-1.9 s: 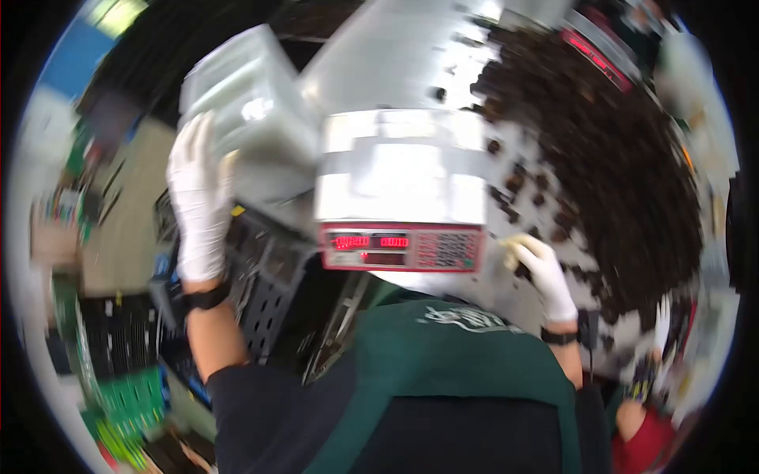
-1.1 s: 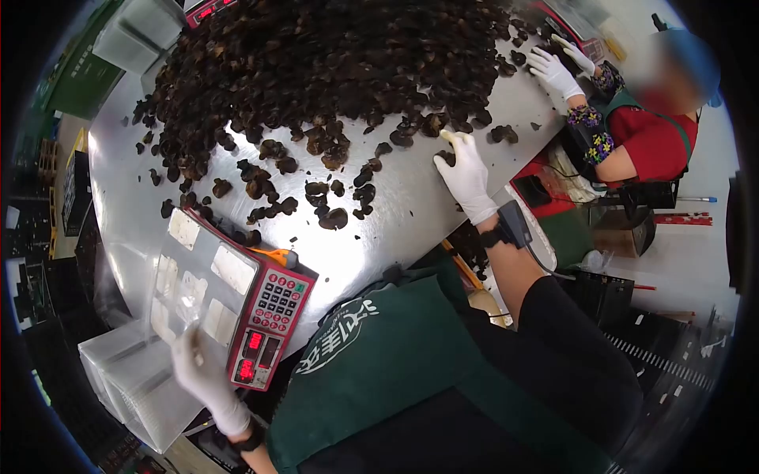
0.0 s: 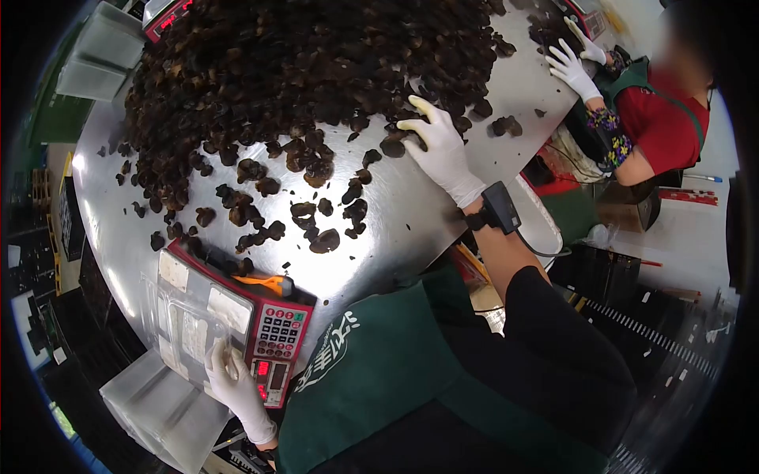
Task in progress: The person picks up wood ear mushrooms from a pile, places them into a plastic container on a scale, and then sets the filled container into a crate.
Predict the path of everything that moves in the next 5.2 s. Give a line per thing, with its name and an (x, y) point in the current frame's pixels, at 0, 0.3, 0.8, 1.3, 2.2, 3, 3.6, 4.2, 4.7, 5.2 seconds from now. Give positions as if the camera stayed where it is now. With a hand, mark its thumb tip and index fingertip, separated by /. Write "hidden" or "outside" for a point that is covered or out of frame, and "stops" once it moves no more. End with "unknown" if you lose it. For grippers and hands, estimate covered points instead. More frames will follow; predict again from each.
handful of wood ear mushrooms: (398, 136) (399, 123) (364, 106) (308, 134) (211, 335) stops
wood ear mushroom piece: hidden hidden hidden hidden hidden (369, 82) (532, 173) hidden hidden hidden
handful of wood ear mushrooms: hidden hidden hidden hidden hidden hidden (474, 106) (484, 106) (453, 90) (288, 154)
left hand: (233, 355)/(222, 341) (234, 355)/(223, 341) (236, 358)/(224, 345) (207, 380)/(195, 373) (222, 368)/(178, 362) (219, 364)/(186, 353) (215, 360)/(187, 348) (215, 359)/(189, 346) (216, 360)/(192, 345) (221, 361)/(192, 346)
right hand: (410, 139)/(405, 127) (390, 136)/(393, 121) (363, 111)/(366, 90) (305, 146)/(298, 136) (172, 293)/(170, 285) (364, 87)/(366, 76) (523, 171)/(532, 167) (475, 106)/(488, 79) (453, 74)/(452, 75) (259, 136)/(255, 158)

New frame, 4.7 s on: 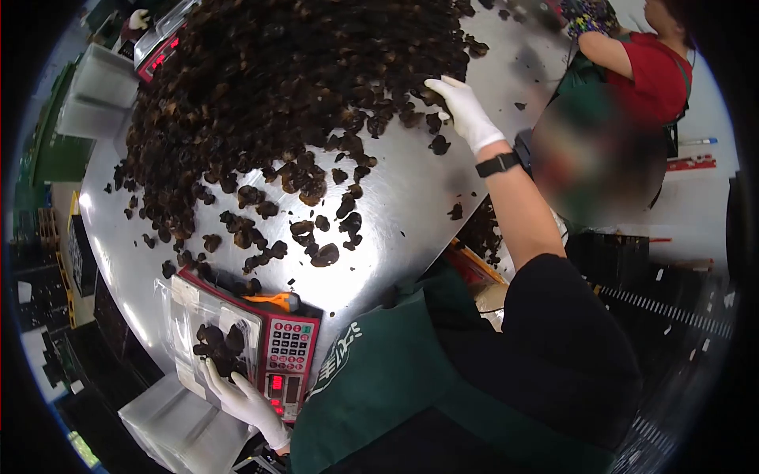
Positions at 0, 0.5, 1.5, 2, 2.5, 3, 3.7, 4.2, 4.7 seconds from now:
handful of wood ear mushrooms: (432, 97) (280, 177) (229, 328) (229, 328) (229, 328) hidden hidden hidden hidden
handful of wood ear mushrooms: hidden hidden hidden (295, 178) (260, 192) (208, 353) (204, 341) (204, 341) hidden
handful of wood ear mushrooms: hidden hidden hidden hidden hidden (203, 241) (225, 220) (252, 212) (384, 160)
left hand: (229, 374)/(206, 361) (234, 375)/(206, 361) (224, 370)/(196, 351) (228, 391)/(186, 380) (187, 422)/(159, 423) (210, 360)/(177, 346) (204, 371)/(171, 360) (206, 378)/(176, 368) (204, 371)/(173, 359)
right hand: (427, 81)/(427, 83) (250, 162)/(248, 182) (271, 251)/(248, 227) (289, 188)/(284, 181) (242, 200)/(244, 197) (213, 357)/(188, 344) (231, 223)/(228, 211) (258, 222)/(257, 208) (388, 166)/(377, 159)

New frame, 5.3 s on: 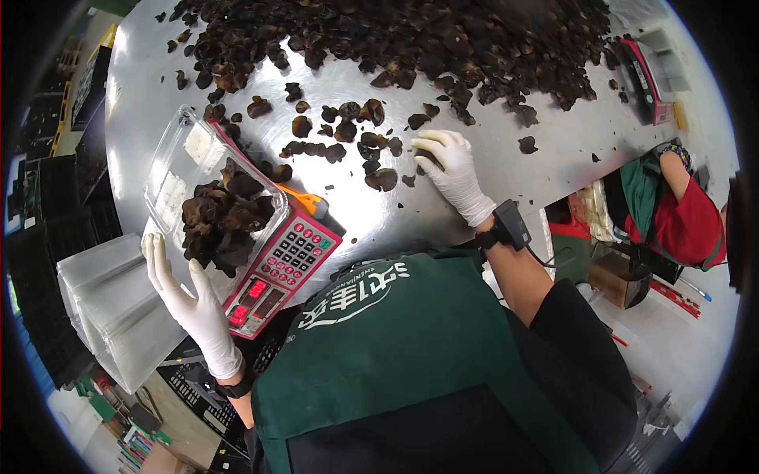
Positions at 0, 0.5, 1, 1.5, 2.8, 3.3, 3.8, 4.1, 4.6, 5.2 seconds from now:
clear plastic clamshell container: (216, 207) (216, 207) (216, 207) (216, 207) (205, 219) (228, 220) (219, 225) (225, 215) (225, 214) (205, 346)
handful of wood ear mushrooms: (427, 156) (377, 111) (353, 162) (216, 205) (235, 190) hidden hidden hidden hidden hidden
left hand: (190, 261)/(158, 234) (189, 272)/(156, 248) (171, 284)/(136, 263) (164, 310)/(132, 294) (153, 259)/(130, 238) (205, 309)/(184, 270) (207, 300)/(176, 275) (218, 298)/(191, 269) (224, 288)/(194, 271) (211, 408)/(191, 378)
right hand: (419, 161)/(417, 138) (371, 119)/(379, 106) (352, 175)/(354, 164) (212, 228)/(183, 206) (278, 163)/(265, 154) (270, 176)/(250, 169) (288, 218)/(269, 198) (278, 267)/(243, 247) (263, 200)/(281, 214) (247, 334)/(252, 335)

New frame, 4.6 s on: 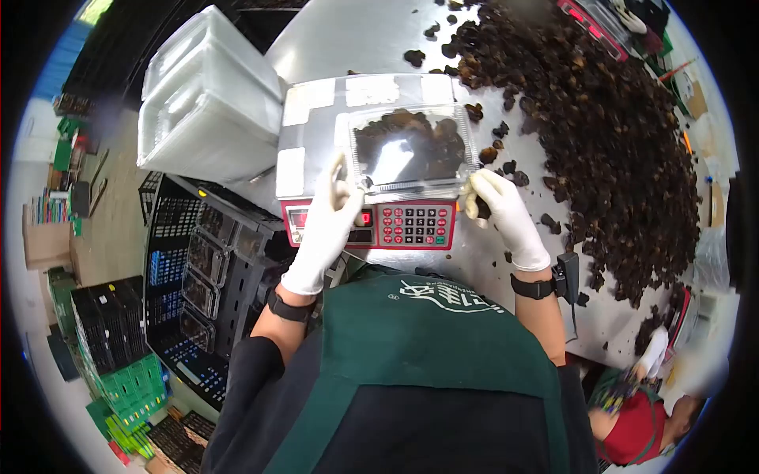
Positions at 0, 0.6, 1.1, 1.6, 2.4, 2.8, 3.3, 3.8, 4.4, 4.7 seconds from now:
clear plastic clamshell container: (410, 149) (299, 212) (240, 279) (215, 296) hidden hidden hidden hidden hidden hidden
clear plastic clamshell container: hidden hidden hidden hidden (340, 56) (390, 126) (402, 127) stops
handful of wood ear mushrooms: hidden hidden hidden hidden (530, 183) (518, 170) (494, 142) (413, 144) stops
wood ear mushroom piece: hidden hidden hidden hidden hidden hidden hidden hidden (481, 165) (453, 221)
left hand: (363, 192)/(345, 154) (232, 264)/(232, 220) (220, 297)/(213, 291) (143, 184)/(115, 166) (337, 167)/(350, 154) (394, 198)/(401, 180) (374, 184)/(369, 138) (376, 183)/(374, 131) (374, 182)/(381, 133) (447, 229)/(477, 198)
right hand: (472, 178)/(466, 196) (392, 244)/(385, 248) (435, 220)/(424, 228) (484, 238)/(470, 240) (533, 196)/(533, 178) (520, 174)/(520, 165) (492, 148)/(493, 136) (448, 144)/(450, 125) (491, 170)/(486, 164) (460, 232)/(458, 226)

